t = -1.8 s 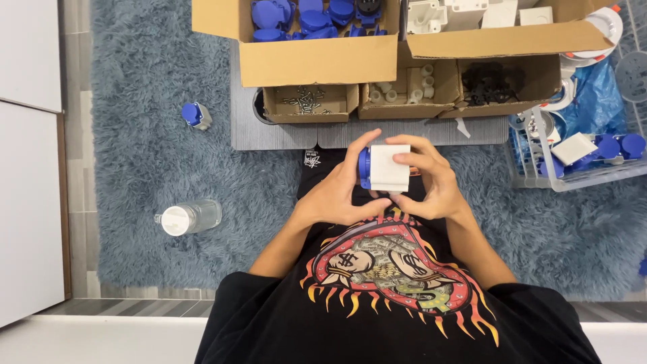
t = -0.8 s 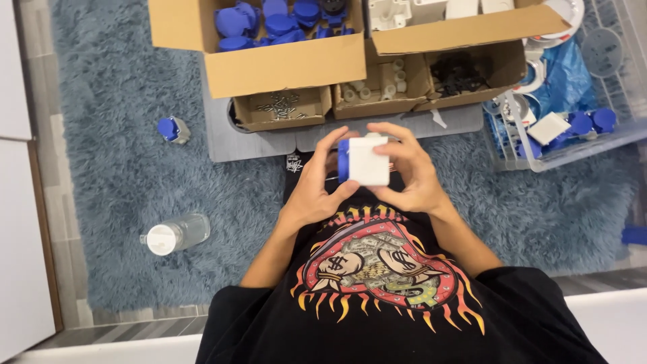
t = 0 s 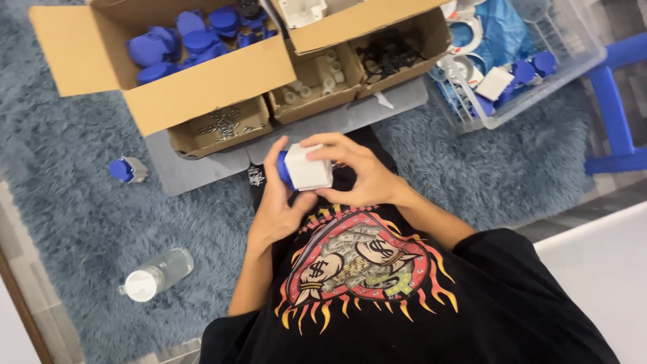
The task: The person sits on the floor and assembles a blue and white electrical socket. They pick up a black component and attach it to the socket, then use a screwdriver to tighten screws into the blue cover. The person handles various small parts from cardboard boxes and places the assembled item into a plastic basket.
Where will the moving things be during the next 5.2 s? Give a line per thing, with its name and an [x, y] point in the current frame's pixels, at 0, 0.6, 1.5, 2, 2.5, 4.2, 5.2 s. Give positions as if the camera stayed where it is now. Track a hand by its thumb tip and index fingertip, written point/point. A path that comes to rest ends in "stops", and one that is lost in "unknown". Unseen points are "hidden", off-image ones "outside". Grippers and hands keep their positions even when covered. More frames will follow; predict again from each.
assembled blue and white socket: [305, 167] [317, 164] [304, 170] [401, 136] [523, 91] [482, 97] [482, 97]
left hand: [313, 192]/[283, 140] [318, 187]/[309, 162] [314, 181]/[296, 147] [343, 192]/[345, 169] [336, 193]/[340, 174] [232, 41]/[205, 38] unknown
right hand: [314, 191]/[304, 153] [337, 165]/[310, 123] [314, 180]/[314, 144] [374, 153]/[384, 118] [506, 95]/[535, 77] [465, 97]/[466, 97] [377, 59]/[384, 50]

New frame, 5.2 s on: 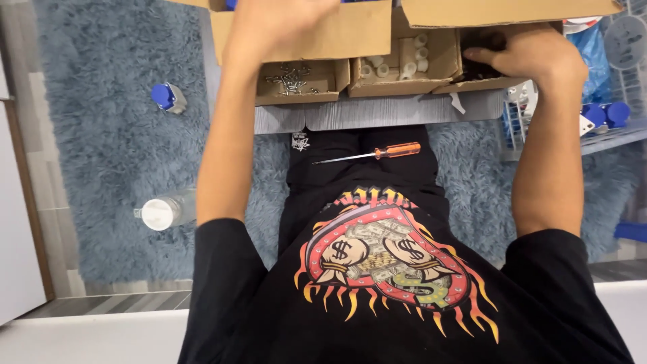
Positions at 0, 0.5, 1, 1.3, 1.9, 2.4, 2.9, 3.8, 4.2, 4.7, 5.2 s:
blue socket cover with black insert: hidden [381, 119] [370, 116] stops
black rubber gasket: hidden hidden hidden [494, 57] [405, 105] [371, 121] [370, 114] [369, 113] [370, 115] stops
right hand: [470, 52]/[477, 45] [487, 60]/[471, 54] [503, 59]/[482, 49] [516, 59]/[512, 50] [423, 101]/[423, 92] [380, 123]/[383, 120] [382, 114]/[379, 113] [379, 114]/[377, 113] [380, 118]/[378, 120] [381, 123]/[379, 123] [380, 126]/[379, 126]

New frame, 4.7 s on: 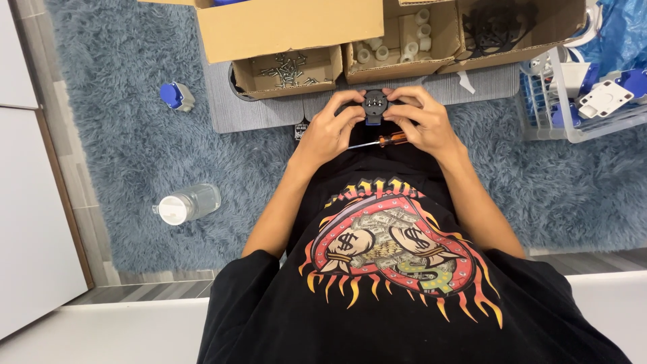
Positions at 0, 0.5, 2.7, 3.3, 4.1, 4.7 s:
blue socket cover with black insert: [374, 106] [373, 108] [372, 114] [345, 111] [368, 131] [370, 141]
black rubber gasket: [374, 106] [373, 109] [371, 115] [347, 111] hidden hidden
white socket housing: hidden hidden hidden [408, 112] [402, 134] [400, 139]
left hand: [362, 114]/[364, 115] [376, 131]/[363, 108] [377, 133]/[363, 103] [357, 137]/[335, 90] [371, 152]/[365, 111] [374, 161]/[372, 126]

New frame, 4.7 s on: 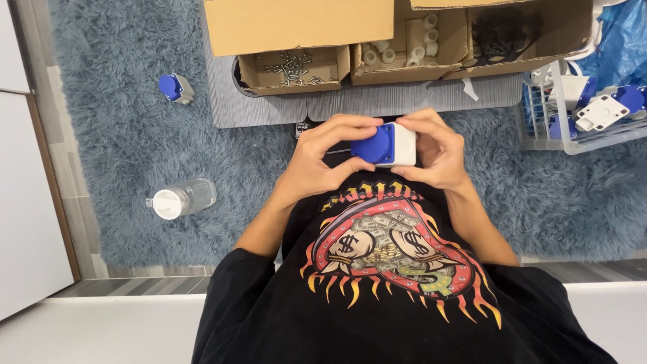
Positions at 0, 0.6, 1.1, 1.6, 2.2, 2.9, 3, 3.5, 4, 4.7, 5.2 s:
blue socket cover with black insert: [374, 145] [384, 150] [358, 174] [349, 140] [336, 132] [330, 127] [332, 127] [335, 135] [346, 148] [355, 158] [369, 172]
white socket housing: [403, 145] [412, 149] [380, 164] [369, 130] [356, 122] [353, 117] [352, 115] [356, 119] [357, 129] [357, 136] [367, 150]
white cable gland: hidden hidden hidden hidden hidden [435, 41] [441, 61] [401, 133] [386, 134] [385, 142] [382, 137]
left hand: [378, 164]/[378, 130] [385, 176]/[389, 131] [368, 192]/[381, 126] [357, 141]/[360, 111] [344, 129]/[357, 110] [332, 126]/[357, 104] [336, 127]/[349, 109] [342, 134]/[348, 100] [363, 154]/[350, 110] [379, 173]/[349, 115] [392, 174]/[363, 129]
right hand: [392, 168]/[403, 119] [401, 175]/[410, 121] [387, 183]/[373, 143] [412, 49]/[426, 59] [429, 39]/[431, 47] [416, 70]/[430, 38] [421, 81]/[439, 52] [392, 136]/[396, 120] [387, 139]/[393, 125] [384, 142]/[386, 136] [397, 133]/[391, 137]

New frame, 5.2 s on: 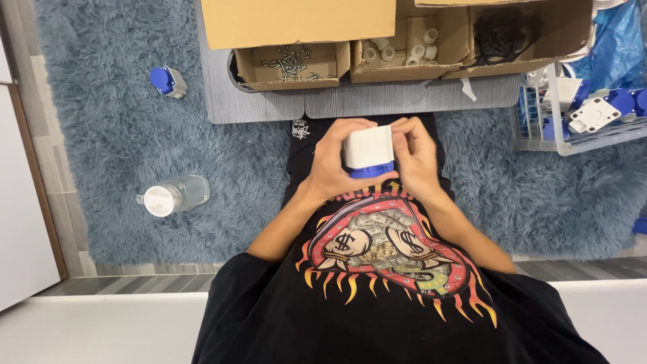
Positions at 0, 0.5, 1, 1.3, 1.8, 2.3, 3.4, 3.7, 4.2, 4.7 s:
blue socket cover with black insert: [371, 170] [359, 148] [372, 116] [369, 105] [370, 102] [365, 97] [359, 101] [359, 101] [359, 101] [366, 101]
white socket housing: [369, 148] [362, 128] [350, 119] [348, 110] [349, 108] [344, 104] [345, 114] [345, 114] [345, 114] [362, 117]
orange-handled screwdriver: hidden hidden [389, 148] [434, 157] [390, 75] [351, 59] [442, 66] [446, 76] [456, 86] [441, 87]
small metal screw: hidden hidden hidden hidden hidden hidden [309, 73] [311, 88] [332, 102] [368, 123]
left hand: [393, 172]/[365, 126] [382, 162]/[361, 111] [378, 137]/[358, 94] [378, 126]/[355, 89] [377, 124]/[350, 83] [371, 118]/[342, 82] [314, 89]/[302, 64] [318, 90]/[318, 78] [335, 101]/[335, 94] [384, 123]/[369, 92]
right hand: [397, 131]/[391, 135] [387, 141]/[387, 148] [403, 156]/[399, 141] [455, 164]/[464, 143] [416, 80]/[436, 60] [368, 62]/[381, 44] [496, 54]/[537, 31] [508, 67]/[551, 38] [512, 85]/[572, 33] [468, 73]/[533, 6]

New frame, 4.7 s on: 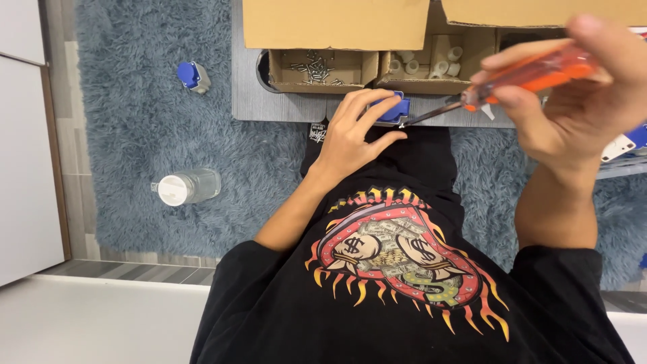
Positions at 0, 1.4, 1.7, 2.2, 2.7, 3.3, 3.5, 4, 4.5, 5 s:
orange-handled screwdriver: [479, 95] [450, 92] [441, 101] [448, 96] [439, 96] [451, 98] [443, 104] stops
right hand: [503, 86]/[578, 26] [465, 97]/[472, 39] [446, 112]/[463, 52] [410, 103]/[470, 40] [443, 101]/[463, 48] [470, 104]/[471, 46] [459, 114]/[459, 68] [407, 118]/[469, 54] [445, 115]/[456, 60] [404, 126]/[458, 56]

